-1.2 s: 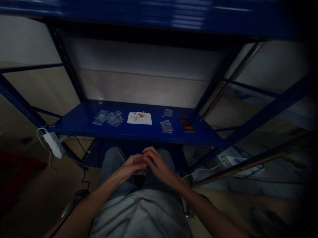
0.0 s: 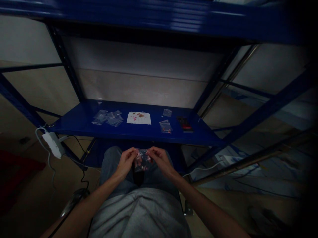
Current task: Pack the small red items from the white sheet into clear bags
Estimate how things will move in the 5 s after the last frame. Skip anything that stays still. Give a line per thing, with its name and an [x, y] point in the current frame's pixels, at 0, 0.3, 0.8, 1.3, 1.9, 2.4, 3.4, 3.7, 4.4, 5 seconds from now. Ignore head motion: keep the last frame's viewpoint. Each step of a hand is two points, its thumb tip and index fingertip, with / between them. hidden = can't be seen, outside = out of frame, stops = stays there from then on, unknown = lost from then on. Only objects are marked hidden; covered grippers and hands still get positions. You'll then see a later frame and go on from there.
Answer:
clear zip bag: [143, 161] [142, 162] [144, 167] [145, 167] [142, 167] [166, 123] stops
clear zip bag: [115, 116] [115, 116] [115, 116] [115, 116] [115, 116] [115, 116] [114, 112] [128, 105] [141, 167] [139, 172]
left hand: [139, 150]/[141, 156] [140, 150]/[140, 158] [144, 155]/[145, 162] [144, 155]/[146, 164] [143, 155]/[142, 157] [134, 145]/[133, 150] [138, 166]/[139, 167] [136, 155]/[134, 161] [145, 166]/[146, 164] [139, 169]/[143, 166]
right hand: [148, 150]/[148, 155] [148, 151]/[148, 157] [145, 154]/[145, 161] [146, 153]/[147, 160] [144, 155]/[145, 159] [169, 114]/[170, 117] [123, 110]/[122, 111] [136, 109]/[136, 110] [143, 162]/[139, 162] [142, 170]/[135, 167]

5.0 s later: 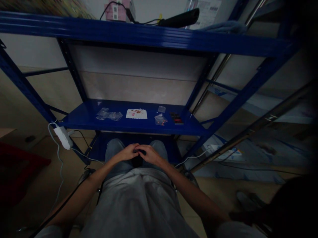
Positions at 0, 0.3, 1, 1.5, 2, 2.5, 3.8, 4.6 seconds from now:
clear zip bag: [138, 152] [134, 147] [129, 138] [128, 135] [126, 132] [124, 130] [128, 134] [128, 132]
small red item: hidden hidden hidden [144, 112] [130, 121] hidden hidden hidden
left hand: [138, 153]/[141, 150] [138, 155]/[141, 153] [131, 140]/[132, 141] [135, 138]/[134, 140] [132, 135]/[131, 136] [132, 132]/[130, 134] [135, 137]/[133, 137] [138, 135]/[136, 137]
right hand: [140, 152]/[135, 151] [141, 159]/[136, 160] [144, 119]/[140, 119] [144, 112]/[144, 112] [131, 119]/[132, 120] [133, 115]/[132, 117] [130, 132]/[131, 132] [140, 111]/[140, 111]

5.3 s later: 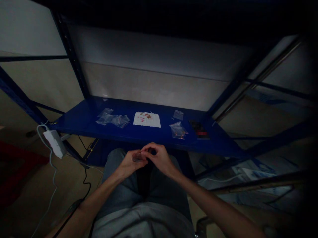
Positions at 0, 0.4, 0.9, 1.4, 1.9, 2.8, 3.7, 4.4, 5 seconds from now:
clear zip bag: [138, 158] [141, 167] [149, 172] [148, 177] [154, 173] [151, 180] [147, 172] [183, 129] [179, 130]
left hand: [149, 162]/[145, 160] [153, 176]/[152, 172] [159, 189]/[162, 184] [150, 162]/[149, 169] [148, 161]/[149, 162] [153, 168]/[151, 170] [148, 161]/[147, 161] [144, 159]/[142, 163] [142, 170]/[138, 171]
right hand: [142, 150]/[142, 150] [147, 166]/[145, 165] [157, 168]/[155, 169] [157, 166]/[156, 164] [161, 164]/[158, 168] [155, 169]/[152, 176] [154, 164]/[154, 168] [190, 123]/[186, 127] [139, 121]/[135, 116]

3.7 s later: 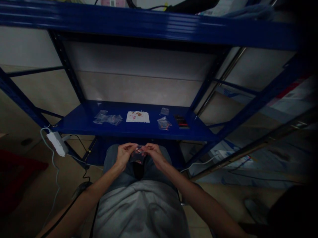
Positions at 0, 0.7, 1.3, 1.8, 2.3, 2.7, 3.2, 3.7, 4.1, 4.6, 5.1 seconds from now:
clear zip bag: [139, 155] [166, 122] stops
clear zip bag: [113, 118] [113, 118] [113, 118] [111, 113] [136, 143] [140, 154] hidden hidden hidden [127, 142] [124, 140]
left hand: [138, 145]/[138, 146] [136, 146]/[135, 149] [135, 154]/[132, 155] [128, 145]/[124, 147] [136, 148]/[137, 134] [139, 153]/[144, 146] [142, 156]/[147, 151] [136, 157]/[142, 151] [137, 160]/[142, 158] [129, 141]/[131, 141] [127, 139]/[129, 138]
right hand: [143, 147]/[144, 151] [170, 116]/[169, 119] [131, 118]/[128, 114] [115, 113]/[114, 114] [138, 144]/[142, 139] [143, 152]/[139, 152] [146, 159]/[138, 155] [142, 164]/[133, 157] [141, 167]/[134, 165] [145, 118]/[143, 118] [142, 116]/[143, 116]

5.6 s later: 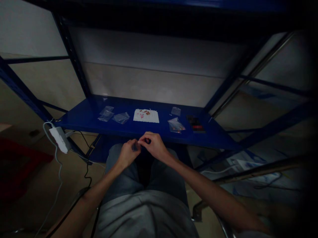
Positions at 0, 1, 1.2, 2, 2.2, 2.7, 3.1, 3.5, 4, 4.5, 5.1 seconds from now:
clear zip bag: [135, 147] [136, 147] [135, 146] [138, 154] [139, 154] [139, 156] [139, 155] [144, 160] [146, 164] [152, 162] [153, 151]
small red item: hidden hidden hidden hidden hidden [148, 112] [152, 112] [149, 159] hidden hidden hidden
left hand: [139, 147]/[140, 147] [142, 148]/[143, 146] [141, 148]/[142, 146] [148, 154]/[148, 153] [150, 152]/[149, 152] [149, 148]/[149, 149] [149, 151]/[149, 150] [153, 166]/[150, 164] [156, 171]/[153, 169] [159, 173]/[159, 164] [158, 160]/[157, 159]
right hand: [140, 139]/[140, 140] [144, 115]/[144, 116] [144, 114]/[144, 115] [146, 140]/[144, 143] [153, 116]/[151, 117] [150, 112]/[150, 112] [152, 113]/[152, 113] [151, 156]/[150, 158] [153, 161]/[152, 164] [159, 156]/[156, 158] [159, 154]/[158, 151]

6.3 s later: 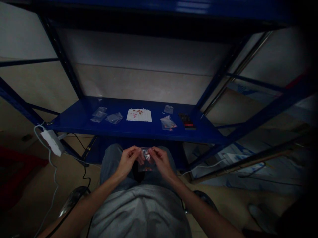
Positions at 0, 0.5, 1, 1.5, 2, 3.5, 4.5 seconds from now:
clear zip bag: [145, 159] [143, 159] [146, 163] [146, 159] [167, 116] [166, 121] [166, 121]
clear zip bag: [115, 118] [115, 118] [115, 118] [115, 118] [115, 118] [114, 110] [138, 152]
left hand: [142, 149]/[143, 155] [141, 149]/[142, 155] [144, 153]/[145, 158] [141, 150]/[141, 155] [144, 155]/[145, 163] [134, 159]/[130, 158] [137, 154]/[144, 147]
right hand: [149, 149]/[147, 155] [148, 149]/[147, 156] [146, 152]/[146, 160] [153, 146]/[150, 151] [171, 109]/[171, 109] [120, 111]/[119, 113] [141, 160]/[134, 155]

